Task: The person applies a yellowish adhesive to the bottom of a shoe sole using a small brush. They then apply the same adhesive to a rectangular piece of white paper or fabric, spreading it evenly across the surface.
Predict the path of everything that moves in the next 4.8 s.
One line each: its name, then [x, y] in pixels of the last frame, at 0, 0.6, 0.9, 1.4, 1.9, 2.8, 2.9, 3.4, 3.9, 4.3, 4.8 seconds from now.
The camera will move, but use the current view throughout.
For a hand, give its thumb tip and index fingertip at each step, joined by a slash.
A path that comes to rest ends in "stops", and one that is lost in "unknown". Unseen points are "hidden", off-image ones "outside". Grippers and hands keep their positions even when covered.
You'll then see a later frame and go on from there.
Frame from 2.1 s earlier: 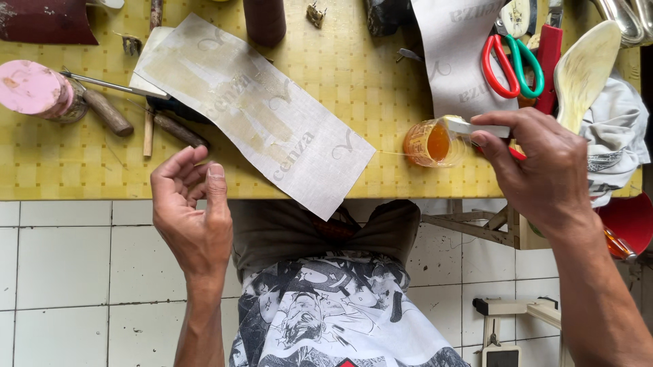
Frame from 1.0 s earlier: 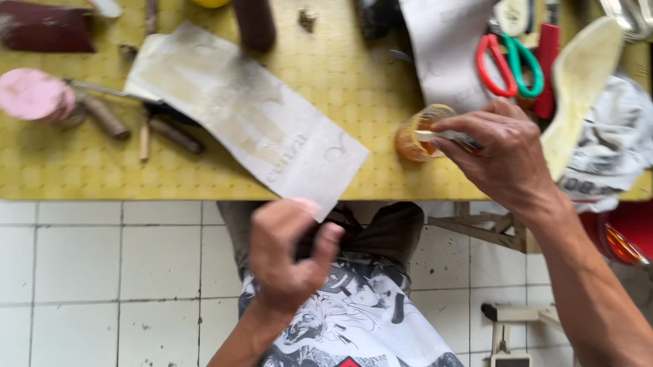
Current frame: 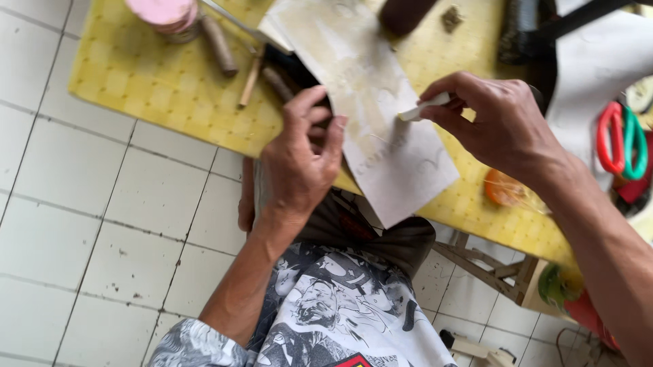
small white glue applicator: [426, 106] [435, 155] [411, 121] [440, 141] [433, 114] [397, 153] [395, 151] [460, 151] [577, 193] [584, 193] [481, 177]
white printed rectangular sheet: [367, 110] [363, 103] [364, 99] [365, 102] [367, 102] [371, 106] [370, 104] [368, 107] [363, 101] [372, 92] [374, 92]
left hand: [343, 119]/[320, 92] [340, 110]/[326, 97] [339, 110]/[323, 96] [337, 110]/[324, 96] [340, 110]/[328, 96] [340, 111]/[329, 99] [339, 109]/[329, 99] [337, 109]/[331, 103] [345, 105]/[330, 115] [354, 93]/[341, 115] [354, 96]/[341, 117]
right hand: [423, 119]/[427, 101] [433, 162]/[419, 154] [413, 134]/[402, 128] [438, 145]/[426, 142] [429, 131]/[418, 117] [397, 167]/[384, 156] [405, 169]/[391, 158] [462, 162]/[450, 148] [563, 210]/[569, 185] [571, 214]/[576, 189] [478, 190]/[470, 180]

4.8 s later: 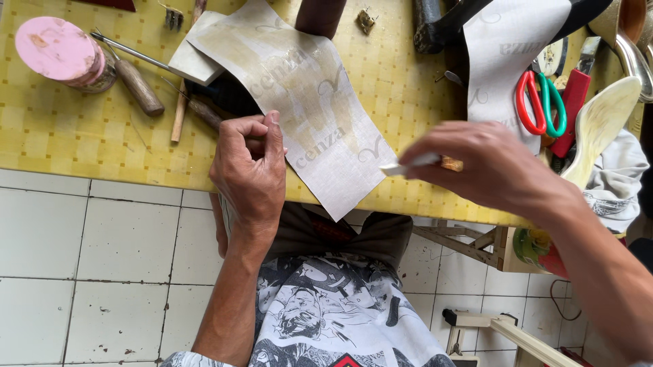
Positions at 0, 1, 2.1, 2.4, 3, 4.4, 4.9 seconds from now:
small white glue applicator: [410, 164] [364, 113] [512, 165] [446, 199] [347, 197] [326, 157] [368, 177]
left hand: [273, 115]/[265, 136] [270, 115]/[269, 135] [278, 119]/[263, 118] [279, 120]/[261, 114] [273, 116]/[257, 113] [273, 115]/[264, 117] [275, 115]/[269, 119]
right hand: [411, 177]/[402, 169] [370, 128]/[371, 128] [512, 182]/[511, 159] [451, 211]/[447, 194] [340, 203]/[337, 198] [331, 169]/[338, 166] [372, 193]/[378, 191]

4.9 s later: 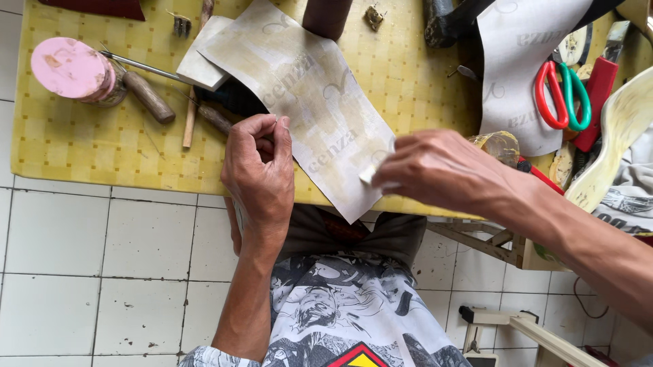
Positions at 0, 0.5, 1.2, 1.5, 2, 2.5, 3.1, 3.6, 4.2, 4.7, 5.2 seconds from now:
small white glue applicator: [374, 177] [361, 215] [548, 152] [505, 154] [518, 203] [377, 166] [352, 133] [384, 181] [359, 193] [374, 227] [407, 180]
white printed rectangular sheet: [306, 106] [306, 115] [317, 107] [313, 108] [308, 112] [305, 113] [304, 111] [303, 114] [309, 114] [311, 115] [319, 116]
right hand: [379, 193]/[386, 191] [367, 230]/[368, 229] [518, 175]/[525, 145] [488, 164]/[495, 147] [516, 213]/[508, 189] [380, 170]/[380, 168] [352, 145]/[349, 139] [388, 190]/[387, 186] [372, 214]/[363, 207] [385, 241]/[375, 234] [409, 194]/[409, 185]

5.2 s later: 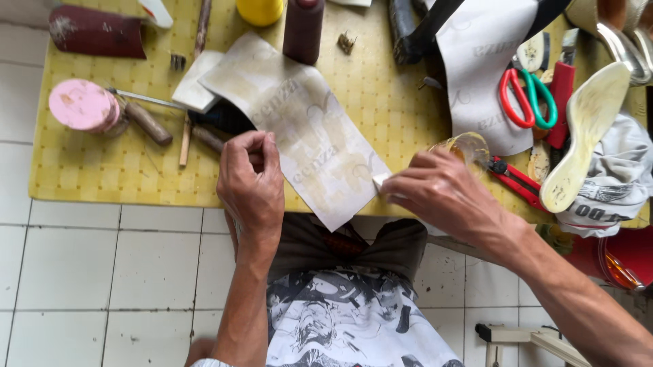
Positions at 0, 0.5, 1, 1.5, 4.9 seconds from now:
small white glue applicator: [385, 182] [494, 140] [520, 128] [627, 72] hidden
white printed rectangular sheet: [299, 128] [291, 142] [289, 146] [277, 156] [531, 62]
white printed rectangular sheet: [484, 69] [484, 69] [484, 69] [484, 69] [596, 235]
left hand: [267, 134]/[262, 138] [269, 149]/[251, 143] [258, 144]/[236, 116] [244, 160]/[225, 106] [497, 272]/[485, 212]
right hand: [388, 195]/[387, 187] [476, 149]/[480, 137] [509, 141]/[522, 120] [568, 101]/[642, 53] unknown

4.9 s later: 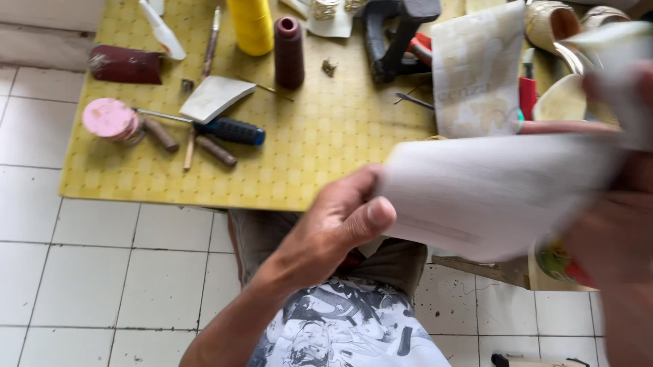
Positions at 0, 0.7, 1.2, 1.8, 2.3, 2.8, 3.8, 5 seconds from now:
small white glue applicator: hidden [501, 119] [462, 149] [472, 142] [433, 153] [451, 151] [466, 157] [366, 123]
white printed rectangular sheet: [500, 194] [312, 176] [295, 177] [287, 163] [279, 157] stops
left hand: [384, 202]/[415, 183] [276, 225]/[279, 208] [240, 206]/[237, 177] [206, 158]/[219, 127] [316, 168]/[317, 152] [345, 159]/[345, 138] [358, 168]/[357, 150] [346, 168]/[335, 136]

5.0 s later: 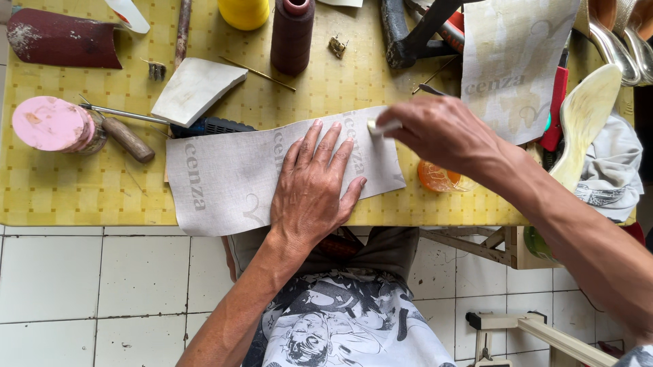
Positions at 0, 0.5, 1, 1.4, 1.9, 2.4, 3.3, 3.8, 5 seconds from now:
small white glue applicator: [385, 125] [394, 147] [394, 110] [374, 119] [391, 113] [418, 178] [494, 167] [405, 181] [399, 127]
left hand: [362, 180]/[350, 143] [363, 179]/[350, 142] [363, 180]/[350, 142] [363, 180]/[350, 142] [363, 180]/[350, 143] [361, 178]/[350, 141] [361, 178]/[351, 142] [349, 170]/[344, 142] [351, 170]/[344, 142]
right hand: [393, 137]/[388, 132] [396, 144]/[392, 142] [398, 119]/[397, 121] [381, 130]/[381, 132] [395, 123]/[394, 123] [428, 197]/[419, 180] [491, 177]/[490, 164] [410, 186]/[401, 177] [402, 140]/[400, 133]

